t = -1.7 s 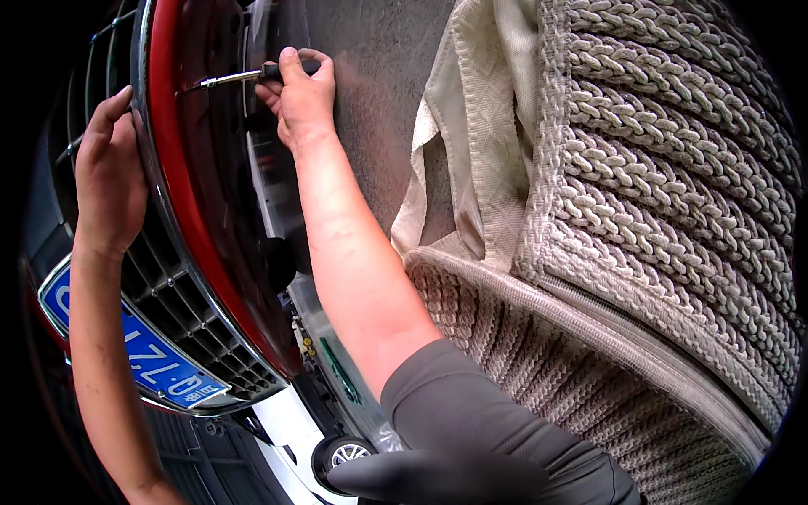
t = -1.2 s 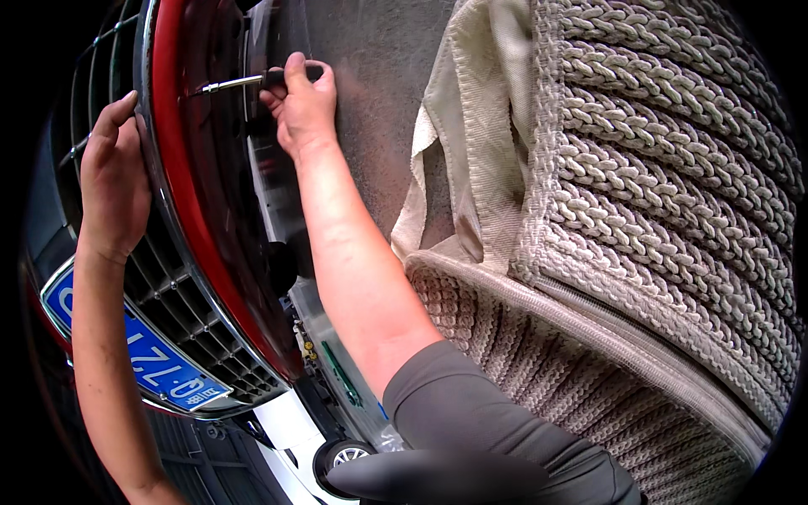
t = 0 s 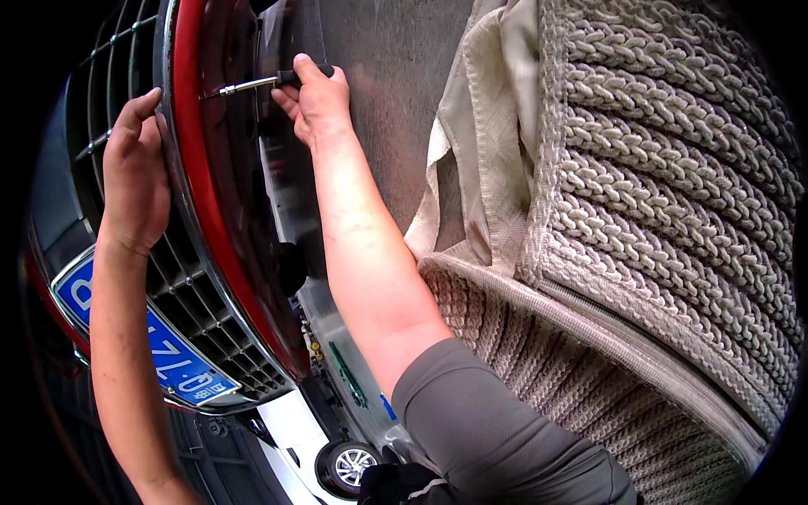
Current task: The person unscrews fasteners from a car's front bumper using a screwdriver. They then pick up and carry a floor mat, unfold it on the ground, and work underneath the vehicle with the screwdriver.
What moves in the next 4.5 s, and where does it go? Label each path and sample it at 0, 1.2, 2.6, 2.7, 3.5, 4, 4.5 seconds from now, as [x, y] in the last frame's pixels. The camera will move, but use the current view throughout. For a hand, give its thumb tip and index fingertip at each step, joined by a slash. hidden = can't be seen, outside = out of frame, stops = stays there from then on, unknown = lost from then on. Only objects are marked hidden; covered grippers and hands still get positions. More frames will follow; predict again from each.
left hand: [153, 91]/[201, 96] [131, 117]/[169, 89] [141, 105]/[185, 91] [138, 106]/[179, 91] [143, 100]/[190, 93] [146, 101]/[188, 94] [153, 98]/[188, 94]
right hand: [307, 53]/[310, 63] [304, 56]/[309, 62] [322, 62]/[315, 64] [327, 63]/[322, 58] [307, 51]/[306, 62] [316, 60]/[324, 58] [321, 67]/[333, 52]

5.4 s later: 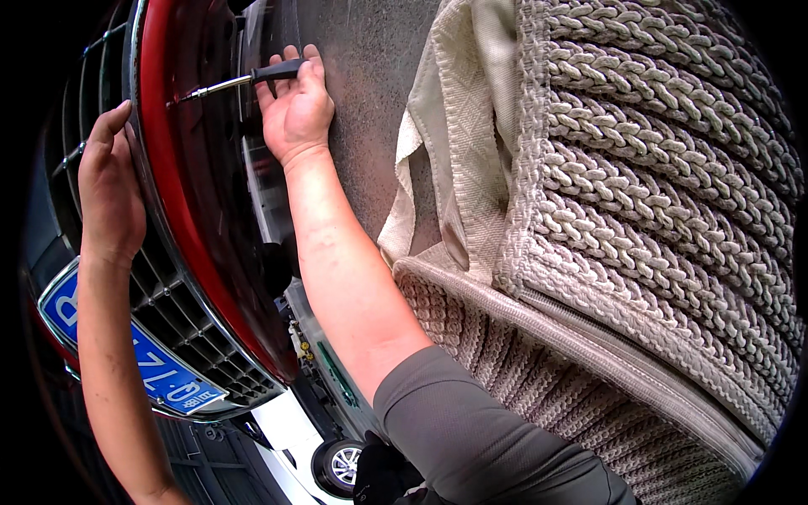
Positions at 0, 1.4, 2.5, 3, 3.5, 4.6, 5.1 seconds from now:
black-handled screwdriver: [252, 77] [251, 79] [247, 75] [246, 76] [250, 76] [251, 78] [220, 117]
left hand: [121, 111]/[160, 101] [111, 118]/[151, 100] [107, 121]/[151, 103] [103, 127]/[137, 94] [108, 125]/[140, 98] [107, 123]/[142, 103] [111, 130]/[137, 104]
right hand: [313, 62]/[312, 45] [290, 60]/[301, 44] [303, 56]/[298, 43] [293, 48]/[285, 55] [288, 58]/[294, 50] [289, 54]/[285, 59] [194, 91]/[194, 73]

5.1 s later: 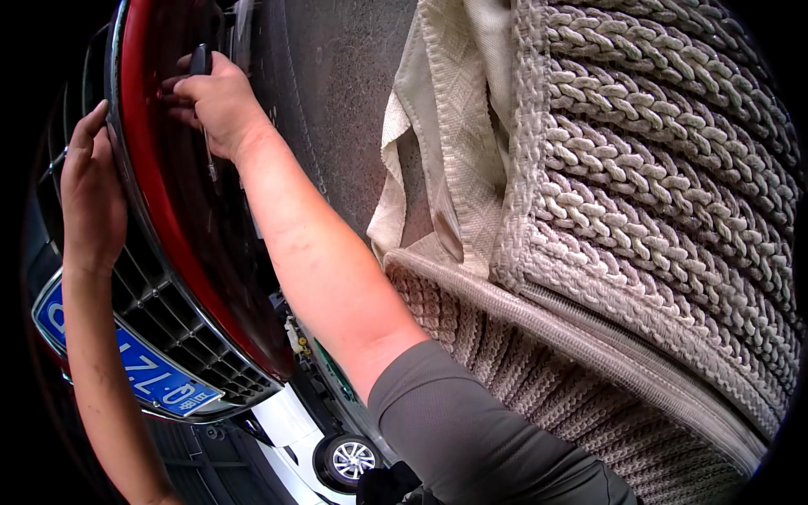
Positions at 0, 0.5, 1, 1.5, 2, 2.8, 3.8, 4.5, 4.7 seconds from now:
black-handled screwdriver: [205, 111] [201, 118] [204, 122] [204, 128] [209, 127] hidden [364, 429] [378, 434] [385, 428]
left hand: [95, 131]/[122, 103] [96, 124]/[127, 101] [99, 127]/[114, 108] [92, 180]/[102, 142] [237, 448]/[208, 367] outside outside [332, 311]/[295, 294] [350, 283]/[316, 268]

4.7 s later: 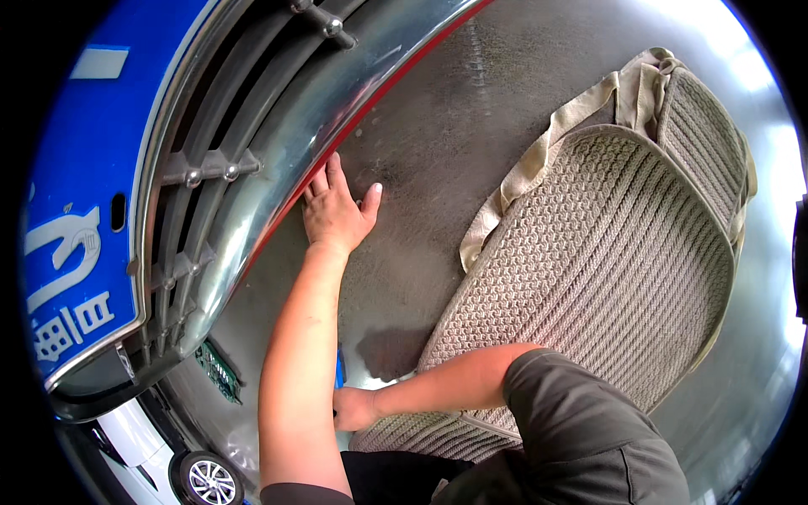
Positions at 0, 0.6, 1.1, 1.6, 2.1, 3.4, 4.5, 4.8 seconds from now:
black-handled screwdriver: [336, 413] [329, 413] [332, 411] [335, 408] [350, 395] [417, 404] [410, 369] [401, 374]
blue-handled pry tool: [340, 366] [340, 366] [340, 366] [340, 366] [337, 349] [241, 388] stops
left hand: [362, 185]/[327, 155] [330, 191]/[322, 201] [302, 216]/[310, 223] [304, 231]/[307, 234] [333, 385]/[323, 376] [439, 411]/[443, 426] [441, 381]/[448, 399] [434, 381]/[437, 400]
right hand: [323, 424]/[324, 415] [322, 427]/[327, 418] [323, 433]/[314, 418] [328, 424]/[332, 415] [325, 410]/[334, 408] [283, 356]/[293, 362] [582, 379]/[601, 345] [578, 384]/[595, 354]

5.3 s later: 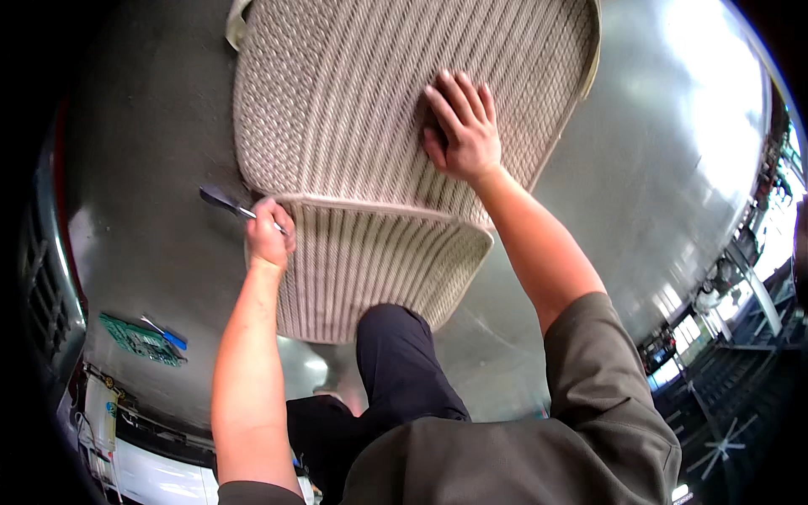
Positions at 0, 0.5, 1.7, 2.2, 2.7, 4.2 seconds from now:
black-handled screwdriver: [240, 211] [260, 260] outside [369, 493] [274, 500] [102, 439]
beige woven mat: [385, 151] [373, 158] outside outside outside hidden
left hand: [269, 200]/[278, 221] [301, 256]/[310, 278] outside [367, 488]/[369, 483] [278, 499]/[283, 499] [102, 440]/[104, 439]
right hand: [431, 134]/[429, 92] [511, 159]/[551, 159] outside outside outside unknown

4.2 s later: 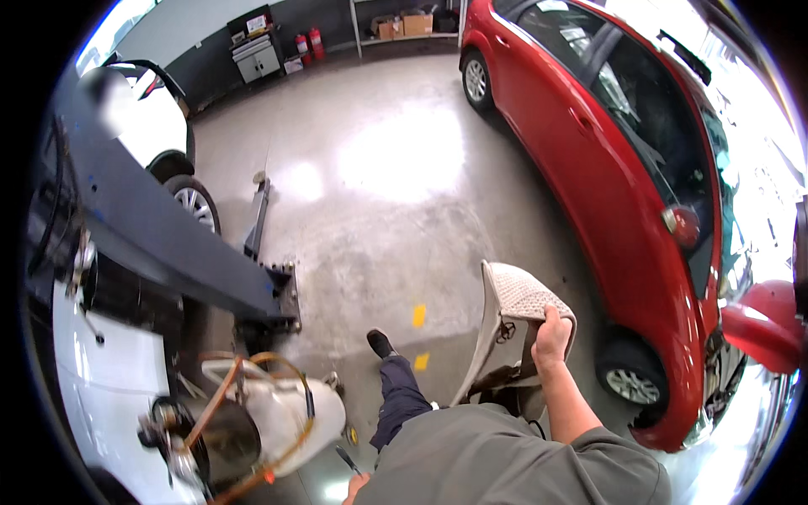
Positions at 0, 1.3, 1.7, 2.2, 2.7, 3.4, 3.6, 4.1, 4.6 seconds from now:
black-handled screwdriver: [352, 466] [268, 116] [289, 63] [343, 34] [385, 22] [418, 17] [426, 18] [455, 18] [482, 15]
beige woven mat: [511, 316] [375, 49] [378, 35] [387, 19] [409, 3] [436, 0] [444, 0] [465, 13] [479, 16]
left hand: [364, 470]/[365, 474] [275, 120]/[274, 123] [294, 67]/[294, 68] [345, 35]/[348, 38] [383, 23]/[386, 25] [414, 16]/[418, 19] [421, 16]/[421, 19] [450, 17]/[450, 19] [480, 13]/[481, 14]
right hand: [550, 306]/[541, 303] [384, 45]/[384, 48] [384, 34]/[385, 36] [394, 16]/[395, 17] [409, 3]/[411, 4] outside/[436, 0] outside [460, 4]/[461, 4] [465, 13]/[465, 14]

